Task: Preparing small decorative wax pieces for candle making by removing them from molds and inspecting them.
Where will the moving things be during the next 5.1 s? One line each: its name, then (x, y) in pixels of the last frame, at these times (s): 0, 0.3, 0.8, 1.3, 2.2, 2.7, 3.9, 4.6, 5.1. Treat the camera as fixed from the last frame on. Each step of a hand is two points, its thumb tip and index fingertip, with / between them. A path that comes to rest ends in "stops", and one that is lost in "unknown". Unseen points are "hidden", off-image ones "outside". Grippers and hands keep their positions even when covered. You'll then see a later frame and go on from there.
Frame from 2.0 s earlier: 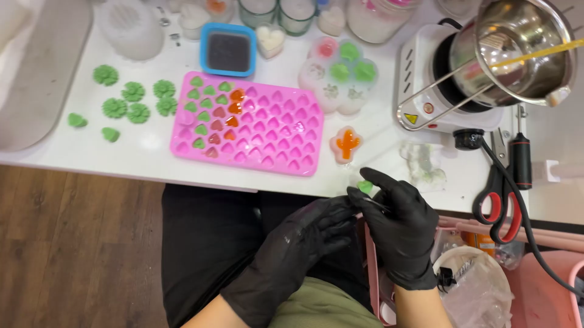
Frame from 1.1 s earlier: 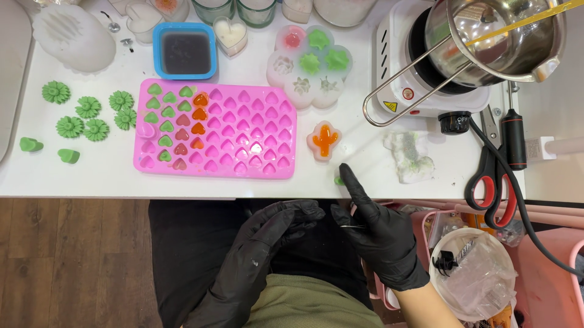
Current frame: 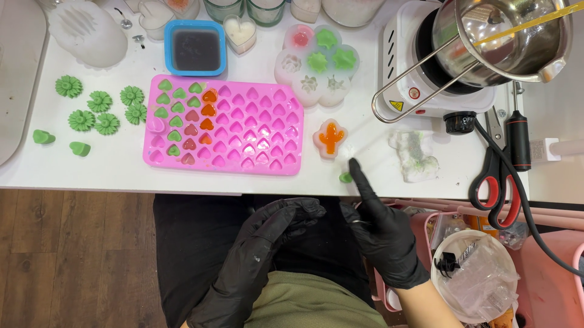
green wax heart: (345, 178) (345, 178) (345, 178) (345, 178) (345, 178) (345, 178) (337, 180) (345, 175) (280, 240)
metal tweezers: (360, 221) (362, 220) (352, 219) (346, 220) (351, 214) (405, 169) (332, 144) stops
left hand: (271, 242)/(290, 212) (272, 243)/(289, 212) (273, 241)/(289, 214) (268, 242)/(286, 212) (270, 235)/(285, 208) (270, 235)/(284, 211) (273, 218)/(292, 201) (274, 219)/(290, 200) (254, 163)/(329, 146)
right hand: (344, 211)/(355, 166) (348, 208)/(363, 162) (342, 213)/(355, 165) (334, 214)/(344, 170) (337, 204)/(349, 161) (386, 184)/(406, 136) (334, 187)/(335, 161) (343, 176)/(343, 155) (297, 242)/(297, 205)

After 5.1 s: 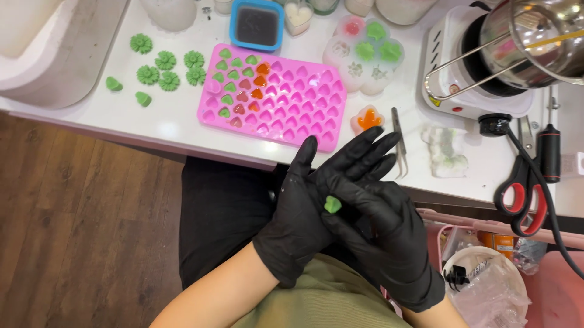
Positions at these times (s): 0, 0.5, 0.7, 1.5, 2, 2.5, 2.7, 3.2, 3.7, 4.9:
green wax heart: (332, 204) (333, 215) (333, 216) (334, 229) (339, 233) (334, 235) (333, 238) (331, 237) (329, 234) (307, 243)
left hand: (309, 137)/(380, 131) (295, 132)/(372, 117) (294, 134)/(374, 120) (302, 141)/(373, 139) (308, 144)/(376, 148) (302, 144)/(362, 159) (304, 146)/(372, 157) (299, 140)/(368, 140) (292, 144)/(366, 133) (206, 204)/(294, 112)
right hand: (333, 220)/(340, 183) (320, 235)/(341, 182) (323, 243)/(333, 193) (334, 259)/(332, 203) (336, 265)/(333, 215) (330, 258)/(329, 216) (329, 266)/(328, 218) (331, 258)/(329, 217) (327, 261)/(328, 203) (311, 238)/(327, 209)

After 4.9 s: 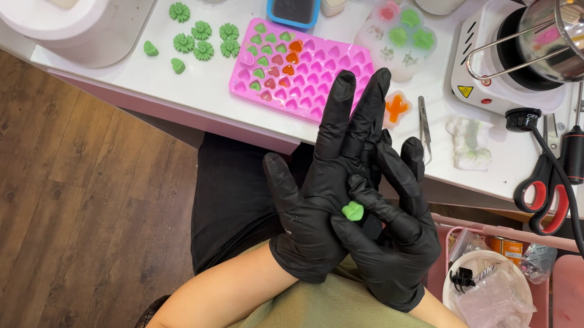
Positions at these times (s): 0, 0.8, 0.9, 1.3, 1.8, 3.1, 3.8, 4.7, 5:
green wax heart: (352, 211) (356, 209) (355, 209) (355, 215) (357, 214) (184, 59) (170, 37) stops
left hand: (261, 161)/(345, 85) (287, 141)/(362, 98) (286, 139)/(363, 96) (288, 137)/(368, 100) (296, 131)/(374, 103) (35, 144)/(47, 96) (86, 105)/(96, 76) (262, 74)/(246, 81) (263, 81)/(252, 78)
right hand: (338, 220)/(359, 191) (344, 222)/(354, 180) (340, 223)/(349, 174) (348, 238)/(350, 188) (356, 242)/(357, 197) (184, 78)/(177, 48) outside (350, 129)/(343, 107) (344, 128)/(336, 101)

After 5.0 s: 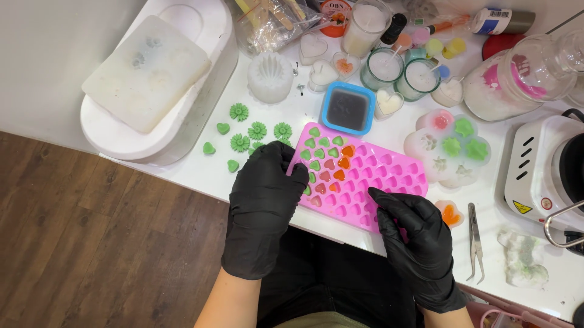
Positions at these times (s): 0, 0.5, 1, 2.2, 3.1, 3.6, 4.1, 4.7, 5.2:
green wax flower: (239, 112) (239, 112) (239, 112) (239, 112) hidden hidden (375, 177) (372, 167) (309, 73)
left hand: (303, 167)/(292, 160) (304, 169)/(289, 157) (301, 165)/(290, 160) (304, 165)/(287, 158) (251, 116)/(235, 92) (237, 117)/(240, 94) (371, 172)/(358, 131) (362, 183)/(361, 158) (298, 66)/(302, 66)
right hand: (379, 215)/(374, 191) (378, 216)/(372, 191) (376, 213)/(371, 190) (376, 213)/(370, 190) (374, 213)/(372, 194) (371, 218)/(367, 200) (383, 186)/(380, 151) (375, 186)/(379, 161) (368, 212)/(368, 188)

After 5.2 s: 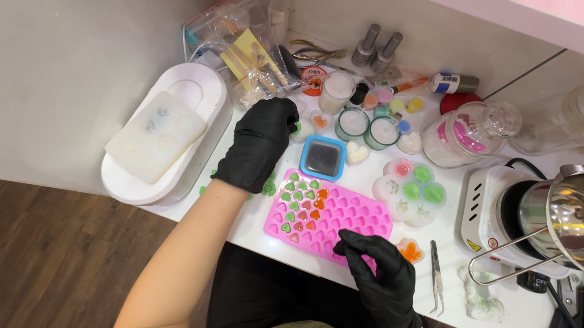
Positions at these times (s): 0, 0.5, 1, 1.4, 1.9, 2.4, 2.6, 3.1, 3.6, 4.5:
green wax flower: (232, 185) (232, 185) (232, 185) (232, 185) (232, 185) (235, 173) (236, 168) (240, 153) (295, 114) (297, 115)
left hand: (289, 120)/(292, 120) (299, 128)/(293, 120) (301, 135)/(292, 135) (302, 127)/(290, 131) (214, 173)/(218, 160) (232, 192)/(230, 181) (233, 190)/(228, 177) (238, 160)/(232, 150) (285, 94)/(284, 89) (292, 95)/(289, 86)

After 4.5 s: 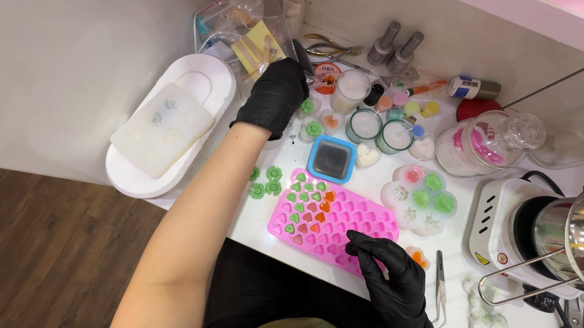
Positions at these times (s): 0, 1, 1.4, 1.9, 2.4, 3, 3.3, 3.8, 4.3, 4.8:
green wax flower: (255, 173) (255, 173) (255, 173) (256, 165) (359, 195) (379, 158) (380, 153) (378, 153) stops
left hand: (302, 86)/(300, 76) (299, 94)/(302, 78) (237, 154)/(246, 147) (252, 165)/(252, 155) (347, 199)/(360, 186) (379, 170)/(375, 154) (376, 160)/(366, 155) (369, 154)/(366, 150) (360, 144)/(364, 137) (264, 177)/(262, 167)
right hand: (359, 257)/(355, 241) (357, 256)/(353, 240) (357, 255)/(351, 239) (357, 255)/(353, 239) (371, 214)/(379, 186) (394, 163)/(399, 146) (390, 159)/(397, 151) (392, 161)/(392, 147) (394, 160)/(389, 143) (380, 175)/(371, 160)

